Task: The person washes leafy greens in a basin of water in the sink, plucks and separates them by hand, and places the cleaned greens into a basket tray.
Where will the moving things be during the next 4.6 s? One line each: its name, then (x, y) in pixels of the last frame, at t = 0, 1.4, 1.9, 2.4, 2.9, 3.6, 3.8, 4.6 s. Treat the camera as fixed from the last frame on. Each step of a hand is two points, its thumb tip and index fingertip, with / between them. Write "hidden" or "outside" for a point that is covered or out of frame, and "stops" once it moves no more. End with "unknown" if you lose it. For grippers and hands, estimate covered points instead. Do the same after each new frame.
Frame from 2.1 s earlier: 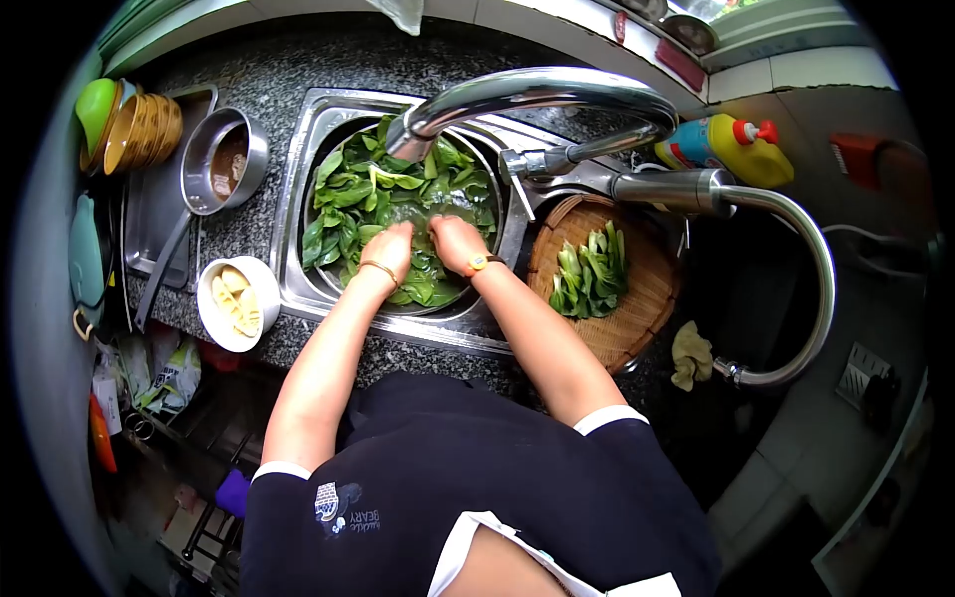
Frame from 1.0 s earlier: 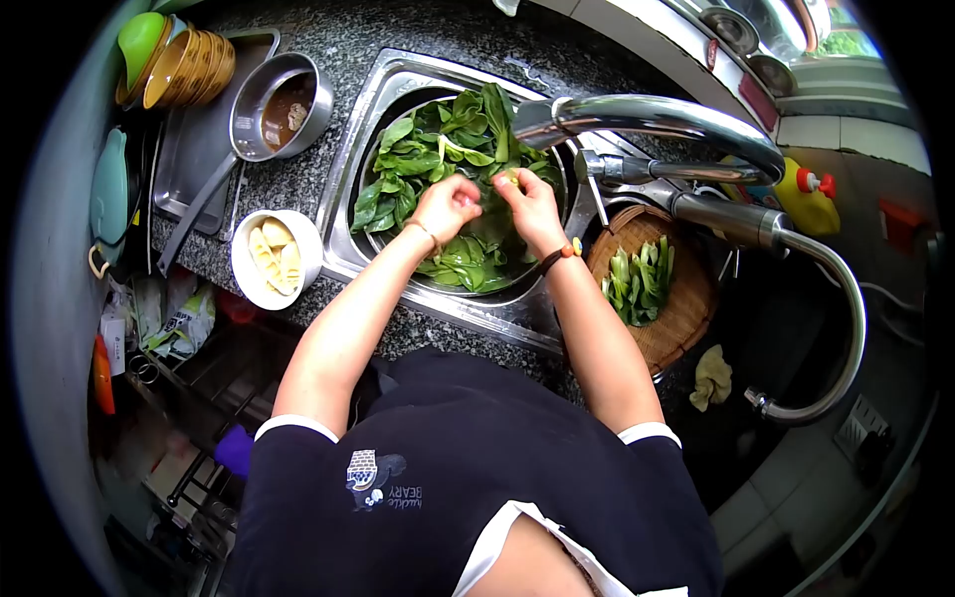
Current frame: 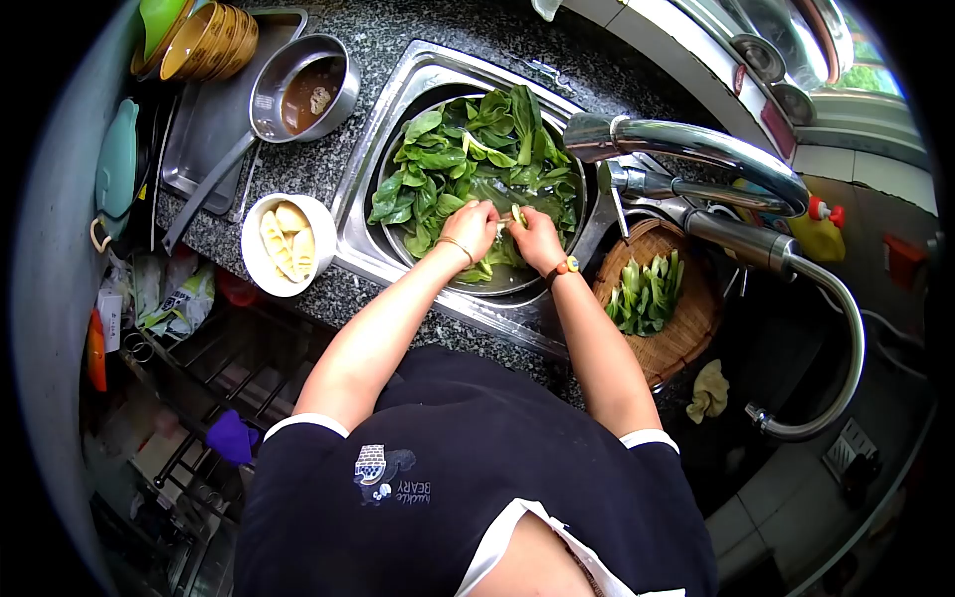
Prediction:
left hand: (495, 224)/(491, 220) (490, 216)/(485, 209) (474, 266)/(485, 264) (489, 228)/(488, 228) (494, 227)/(489, 224) (486, 229)/(480, 230) (493, 228)/(481, 224) (481, 249)/(477, 231)
right hand: (507, 223)/(510, 219) (504, 209)/(507, 217) (500, 223)/(498, 212) (487, 240)/(495, 221) (502, 229)/(508, 226) (509, 217)/(516, 213) (516, 207)/(529, 209) (500, 244)/(499, 244)

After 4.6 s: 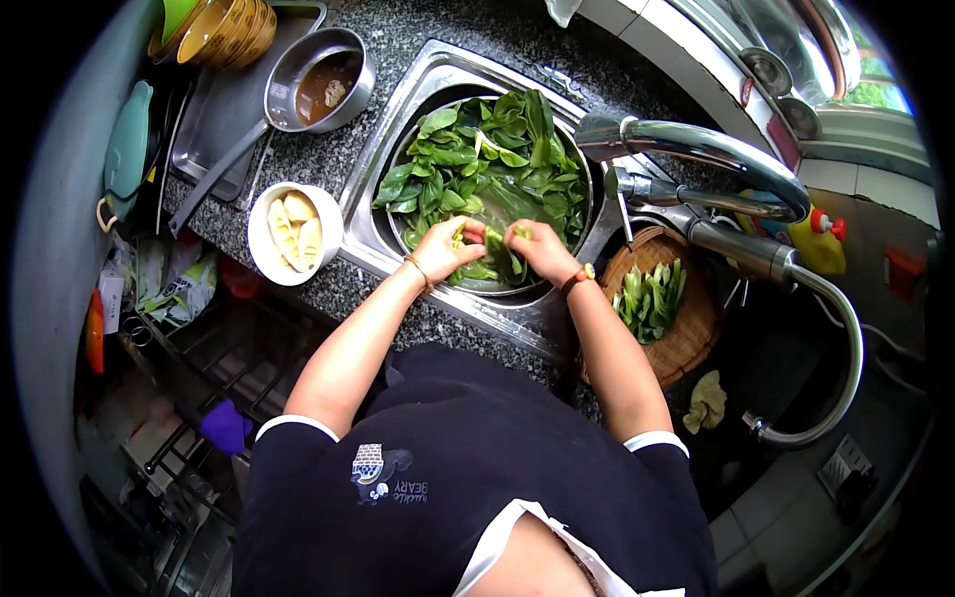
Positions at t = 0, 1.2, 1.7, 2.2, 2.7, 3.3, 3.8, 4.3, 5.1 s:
bunch of leafy greens: (509, 248) (501, 234) (509, 231) (501, 237) (501, 237) (509, 237) (511, 239) (518, 240) (521, 232)
left hand: (486, 248)/(483, 231) (492, 230)/(489, 219) (484, 232)/(480, 225) (487, 227)/(485, 216) (487, 221)/(489, 214) (499, 221)/(489, 213) (497, 230)/(492, 224) (503, 218)/(507, 207) (509, 225)/(510, 220)
right hand: (505, 244)/(504, 245) (507, 238)/(506, 221) (508, 216)/(508, 215) (490, 233)/(496, 228) (489, 231)/(490, 226) (513, 225)/(517, 219) (518, 229)/(523, 224) (522, 213)/(516, 212) (523, 214)/(528, 205)

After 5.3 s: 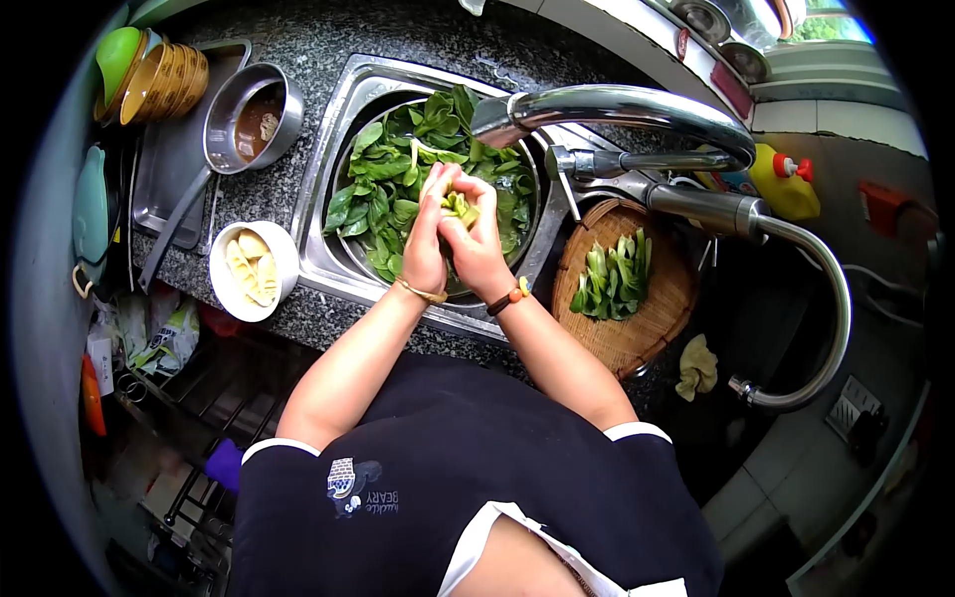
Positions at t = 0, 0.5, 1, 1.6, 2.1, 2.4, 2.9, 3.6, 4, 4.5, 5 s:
bunch of leafy greens: (458, 213) (466, 221) (597, 270) (609, 273) stops
bunch of leafy greens: hidden hidden hidden (452, 232) (480, 236) (457, 251) (460, 237) (455, 241) (454, 246) (456, 237) (460, 240)
left hand: (431, 197)/(453, 173) (393, 195)/(418, 195) (420, 254)/(424, 248) (443, 235)/(437, 224) (472, 233)/(469, 222) (455, 238)/(454, 229) (438, 230)/(435, 229) (441, 224)/(445, 220) (439, 234)/(436, 231) (442, 226)/(436, 224) (442, 217)/(437, 222)
right hand: (444, 214)/(459, 185) (457, 212)/(462, 198) (583, 269)/(606, 238) (471, 221)/(472, 213) (500, 217)/(497, 209) (463, 230)/(469, 224) (460, 215)/(465, 219) (448, 223)/(449, 223) (458, 234)/(469, 228) (453, 227)/(454, 223) (466, 232)/(469, 225)

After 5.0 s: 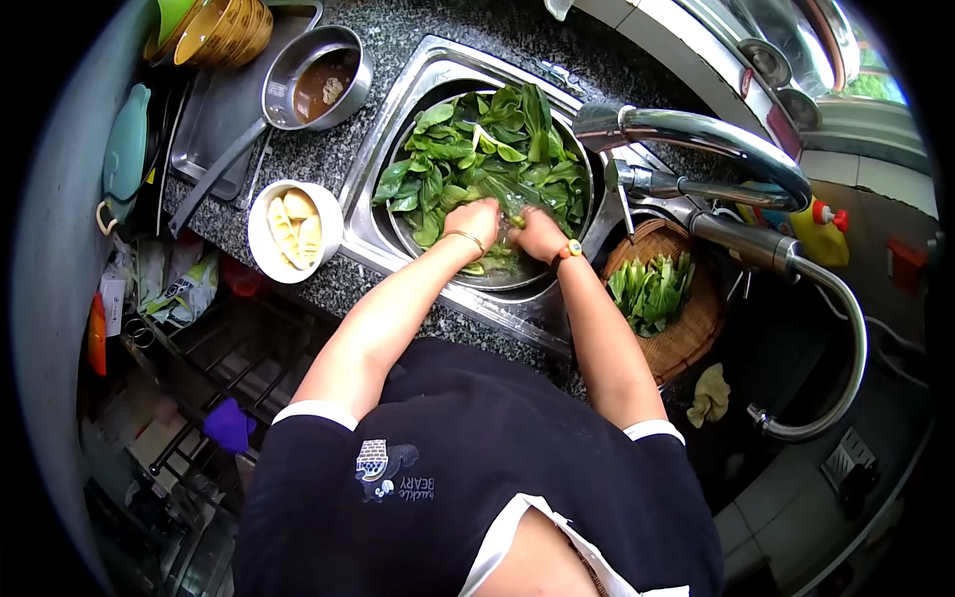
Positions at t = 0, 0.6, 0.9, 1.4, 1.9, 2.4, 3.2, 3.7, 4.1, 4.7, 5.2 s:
bunch of leafy greens: (507, 234) (504, 234) (515, 234) (513, 232) (512, 231) (512, 233) (521, 236) (512, 241) (507, 239) (511, 228) (634, 282)
left hand: (494, 209)/(488, 214) (478, 187)/(499, 177) (494, 226)/(490, 178) (498, 223)/(503, 205) (495, 215)/(496, 200) (494, 211)/(494, 211) (508, 211)/(506, 224) (495, 228)/(492, 235) (481, 229)/(490, 211) (494, 225)/(498, 212) (508, 239)/(511, 232)
right hand: (515, 228)/(518, 221) (512, 201)/(505, 198) (511, 212)/(510, 209) (503, 229)/(507, 218) (507, 224)/(511, 212) (506, 217)/(516, 219) (514, 211)/(517, 207) (503, 218)/(505, 220) (519, 220)/(520, 222) (529, 224)/(526, 209) (627, 264)/(646, 254)

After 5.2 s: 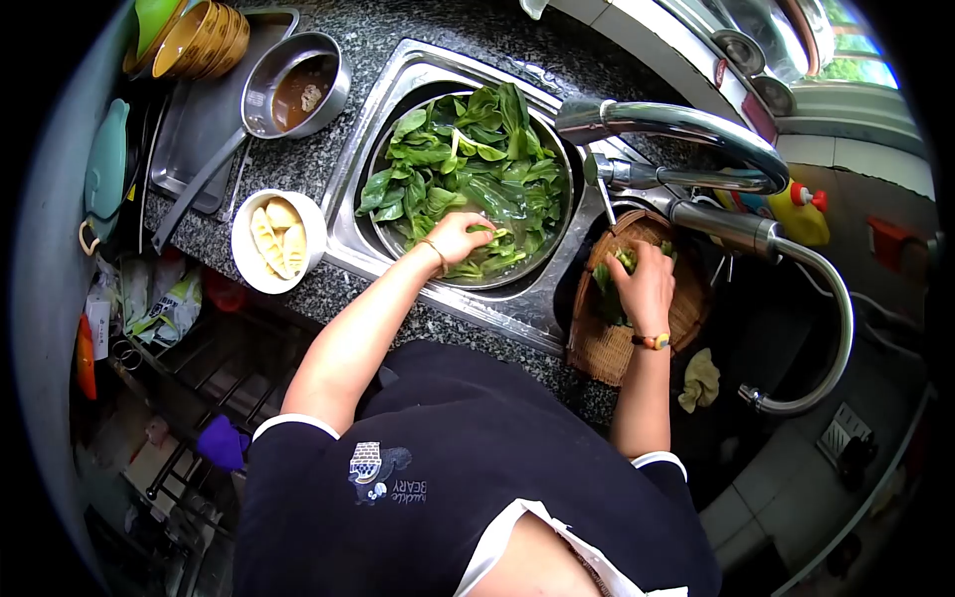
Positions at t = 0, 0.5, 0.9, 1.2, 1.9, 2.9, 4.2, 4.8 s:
small bunch of leafy greens: (489, 234) (479, 224) (483, 231) (517, 213) (494, 239) (488, 242) (507, 243) (498, 242)
left hand: (491, 238)/(493, 231) (480, 228)/(479, 219) (484, 222)/(481, 214) (498, 249)/(496, 228) (473, 235)/(467, 228) (472, 230)/(469, 229) (486, 218)/(486, 211) (460, 235)/(461, 229)
right hand: (611, 255)/(629, 245) (490, 228)/(491, 226) (490, 210)/(497, 220) (519, 200)/(524, 201) (498, 246)/(499, 238) (480, 229)/(478, 228) (499, 231)/(500, 227) (496, 243)/(500, 235)

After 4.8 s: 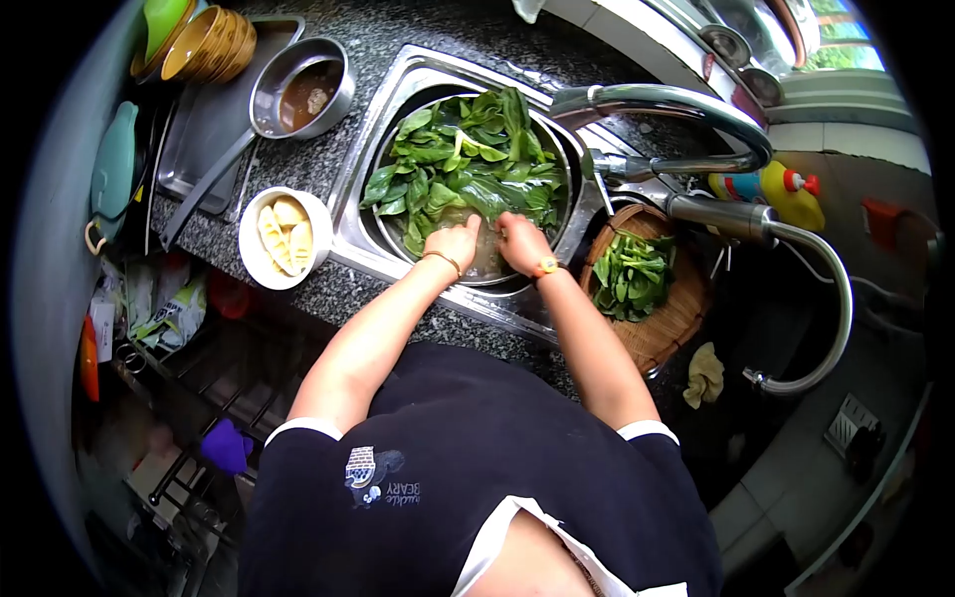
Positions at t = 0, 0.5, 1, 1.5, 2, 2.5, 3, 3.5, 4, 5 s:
small bunch of leafy greens: (500, 239) (610, 285) (620, 290) stops
leafy green sprigs: hidden hidden hidden (475, 241) (478, 237) (492, 227) (481, 233) (471, 246) stops
left hand: (463, 232)/(463, 227) (494, 218)/(501, 208) (476, 233)/(474, 224) (471, 222)/(471, 213) (463, 234)/(460, 227) (458, 226)/(459, 225) (457, 244)/(442, 241) (469, 243)/(468, 229) (459, 235)/(457, 234) (459, 237)/(460, 236)
right hand: (498, 239)/(502, 232) (592, 290)/(605, 273) (499, 235)/(498, 233) (486, 227)/(488, 215) (486, 237)/(490, 234) (489, 228)/(498, 222) (477, 236)/(480, 228) (473, 236)/(474, 235) (478, 241)/(481, 236) (485, 241)/(487, 232)

